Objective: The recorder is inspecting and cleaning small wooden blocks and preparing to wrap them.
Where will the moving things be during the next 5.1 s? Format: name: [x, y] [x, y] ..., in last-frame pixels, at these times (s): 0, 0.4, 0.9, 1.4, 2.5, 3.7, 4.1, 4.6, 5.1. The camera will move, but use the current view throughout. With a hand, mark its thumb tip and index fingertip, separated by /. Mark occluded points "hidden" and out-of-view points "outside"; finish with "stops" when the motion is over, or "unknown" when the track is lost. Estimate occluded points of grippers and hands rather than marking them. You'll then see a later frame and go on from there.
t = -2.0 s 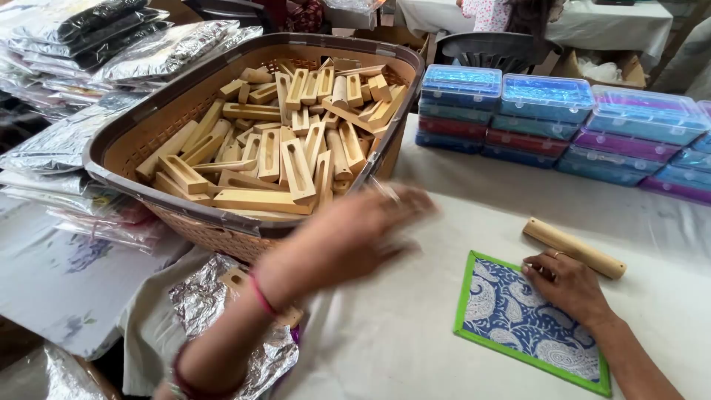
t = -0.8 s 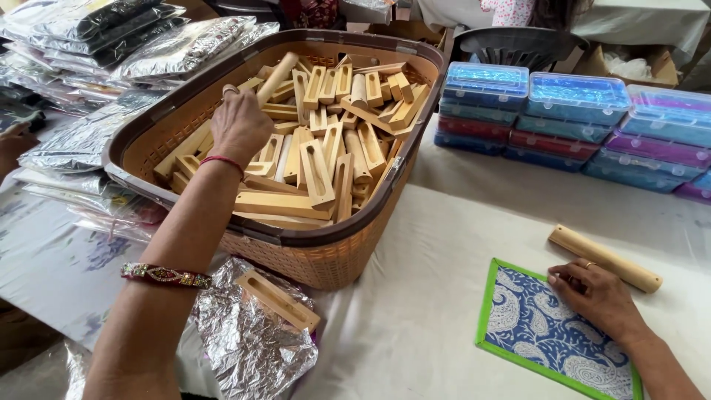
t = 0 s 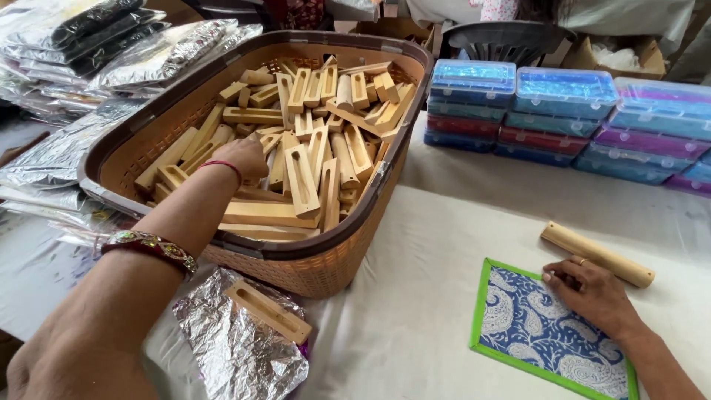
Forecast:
slotted wooden block: [264, 146] [269, 138] [286, 73] [504, 284] [552, 327] [534, 323] [554, 319] [538, 322] [542, 319]
slotted wooden block: [262, 103] [269, 87] [279, 64] [495, 264] [423, 279] stops
white cleaning cloth: hidden hidden hidden outside outside [599, 314] [550, 334] [581, 306] [598, 305]
left hand: [254, 166]/[252, 143] [263, 170]/[259, 172] [269, 84]/[266, 86] [458, 276]/[470, 268] [524, 356]/[522, 298] [503, 348]/[495, 324] [507, 347]/[500, 322] [517, 353]/[504, 322] [519, 350]/[510, 316]
right hand: [545, 280]/[547, 272] [544, 280]/[543, 272] [542, 276]/[543, 272] [562, 285]/[563, 276] outside [584, 335]/[573, 313] [529, 362]/[516, 337] [564, 336]/[563, 305] [583, 330]/[574, 312]

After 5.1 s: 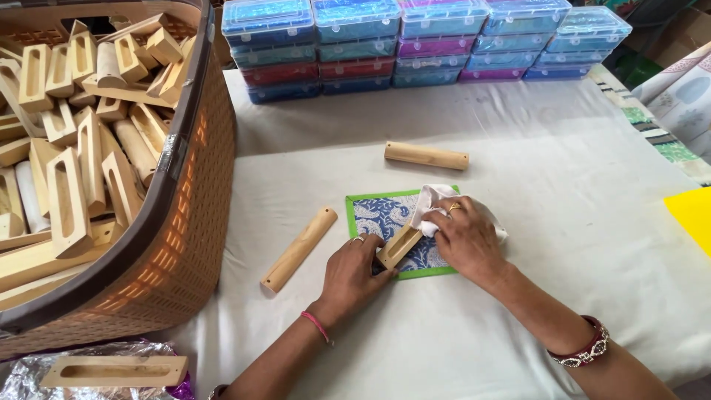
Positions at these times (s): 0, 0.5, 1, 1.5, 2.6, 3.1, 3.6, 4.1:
slotted wooden block: [405, 240] [404, 242] [418, 227] [408, 241] [398, 229] [404, 233] [405, 220] [411, 226]
white cleaning cloth: [439, 210] [432, 219] [421, 244] [444, 214] [436, 215] [441, 199] [415, 220] [451, 219]
left hand: [396, 274]/[381, 249] [397, 274]/[383, 249] [391, 274]/[382, 254] [399, 273]/[384, 250] [398, 265]/[382, 222] [395, 261]/[389, 213] [386, 250]/[380, 217] [395, 268]/[395, 217]
right hand: [437, 235]/[427, 223] [423, 250]/[411, 240] [410, 277]/[392, 261] [437, 238]/[426, 225] [426, 244]/[411, 221] [447, 219]/[430, 195] [422, 255]/[398, 231] [449, 213]/[439, 184]

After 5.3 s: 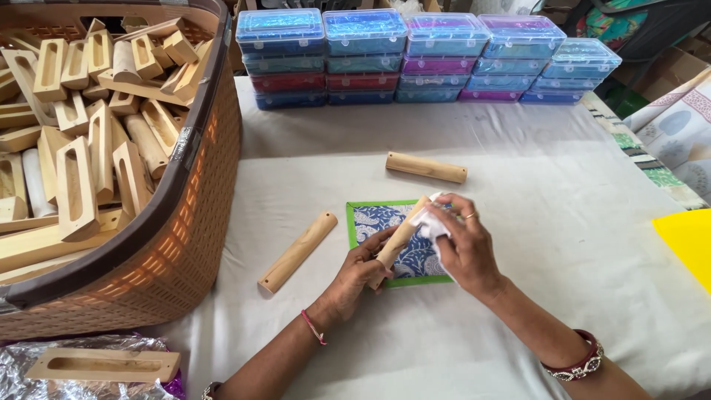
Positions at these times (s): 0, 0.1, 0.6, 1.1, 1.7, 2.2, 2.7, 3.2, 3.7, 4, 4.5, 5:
slotted wooden block: [400, 240] [400, 243] [394, 235] [403, 261] [385, 249] [372, 234] [388, 237] [395, 268] [391, 262] [392, 260] [389, 257] [388, 255]
white cleaning cloth: [433, 224] [433, 222] [400, 268] [445, 240] [407, 254] [403, 259] [403, 269] [440, 251] [424, 242] [433, 254] [412, 266] [432, 260]
left hand: [388, 277]/[397, 229] [390, 273]/[400, 231] [356, 227]/[393, 232] [407, 270]/[408, 253] [385, 243]/[395, 247] [371, 234]/[380, 238] [365, 230]/[387, 241] [408, 284]/[407, 257] [388, 249]/[397, 241] [389, 244]/[397, 234] [384, 241]/[393, 230] [387, 242]/[393, 230]
right hand: [438, 234]/[425, 210] [441, 230]/[428, 204] [396, 304]/[370, 289] [437, 229]/[426, 213] [402, 270]/[397, 242] [394, 300]/[372, 298] [398, 298]/[377, 295] [434, 251]/[418, 225] [424, 252]/[415, 226] [417, 266]/[409, 234] [408, 284]/[393, 271] [411, 275]/[396, 248]

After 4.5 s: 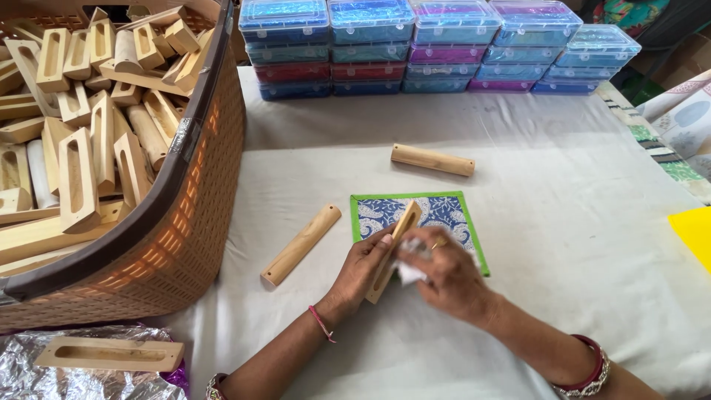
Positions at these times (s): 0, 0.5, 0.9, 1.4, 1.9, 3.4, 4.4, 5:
slotted wooden block: [392, 251] [392, 249] [382, 241] [385, 239] [397, 236] [402, 247] [370, 228] [393, 239]
white cleaning cloth: [416, 260] [436, 254] [411, 277] [402, 280] [404, 261] [442, 236] [400, 259] [415, 247]
left hand: [387, 235]/[397, 223] [390, 236]/[396, 224] [377, 229]/[385, 216] [370, 222]/[391, 220] [384, 230]/[401, 238] [398, 243]/[406, 240] [366, 226]/[380, 224] [378, 229]/[390, 213]
right hand: [411, 279]/[396, 265] [415, 270]/[400, 242] [400, 296]/[379, 286] [392, 303]/[370, 301] [414, 273]/[389, 272] [436, 220]/[436, 209] [400, 302]/[370, 293] [419, 273]/[400, 255]

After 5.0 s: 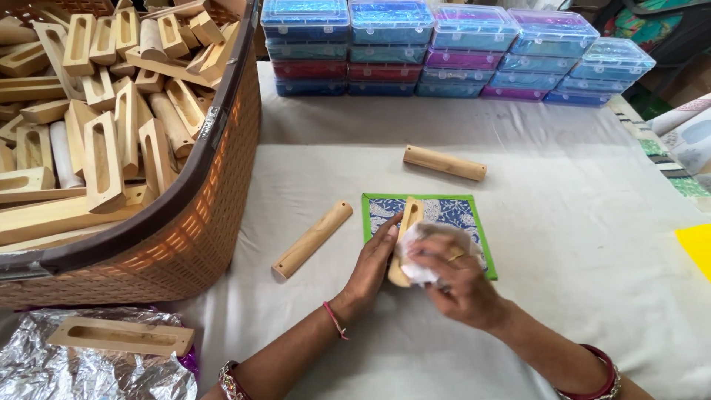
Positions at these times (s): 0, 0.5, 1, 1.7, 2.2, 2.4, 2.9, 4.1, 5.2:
slotted wooden block: [405, 240] [416, 240] [413, 241] [414, 233] [415, 246] [417, 247] [430, 252] [408, 244] [373, 230]
white cleaning cloth: [429, 249] [451, 230] [459, 235] [421, 274] [448, 236] [463, 245] [476, 253] [446, 237] [417, 271]
left hand: [392, 229]/[404, 215] [406, 236]/[417, 228] [404, 234]/[417, 231] [387, 225]/[413, 227] [417, 246]/[414, 237] [419, 249]/[419, 239] [422, 260]/[422, 243] [401, 240]/[407, 236] [369, 218]/[384, 225]
right hand: [431, 275]/[414, 255] [445, 248]/[439, 226] [443, 251]/[438, 235] [412, 303]/[411, 295] [446, 236]/[436, 214] [452, 227]/[443, 209] [464, 219]/[457, 215] [438, 231]/[441, 202] [401, 302]/[379, 290]

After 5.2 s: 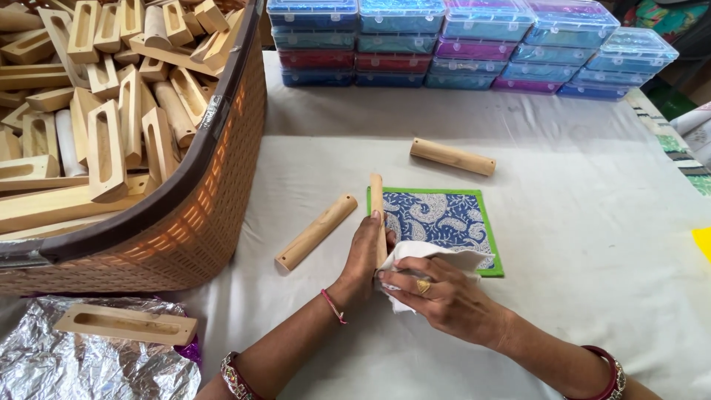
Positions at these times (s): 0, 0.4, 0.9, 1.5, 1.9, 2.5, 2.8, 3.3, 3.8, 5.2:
slotted wooden block: [378, 224] [392, 226] [410, 238] [402, 230] [415, 237] [398, 235] [390, 229] [400, 237] [410, 253] [533, 201]
white cleaning cloth: [422, 267] [425, 262] [434, 232] [420, 264] [453, 227] [428, 239] [427, 264] [436, 265] [443, 221] [556, 246]
left hand: [373, 213]/[389, 220] [377, 214]/[398, 233] [391, 218]/[412, 245] [380, 213]/[408, 227] [409, 228]/[420, 242] [392, 220]/[408, 230] [379, 215]/[395, 227] [383, 217]/[406, 235] [412, 235]/[417, 252] [393, 231]/[392, 214]
right hand: [405, 298]/[383, 286] [428, 287]/[407, 281] [436, 248]/[417, 232] [424, 277]/[390, 272] [458, 232]/[444, 201] [425, 261]/[410, 220] [413, 290]/[385, 275] [424, 277]/[394, 269] [458, 237]/[436, 213] [536, 231]/[547, 220]

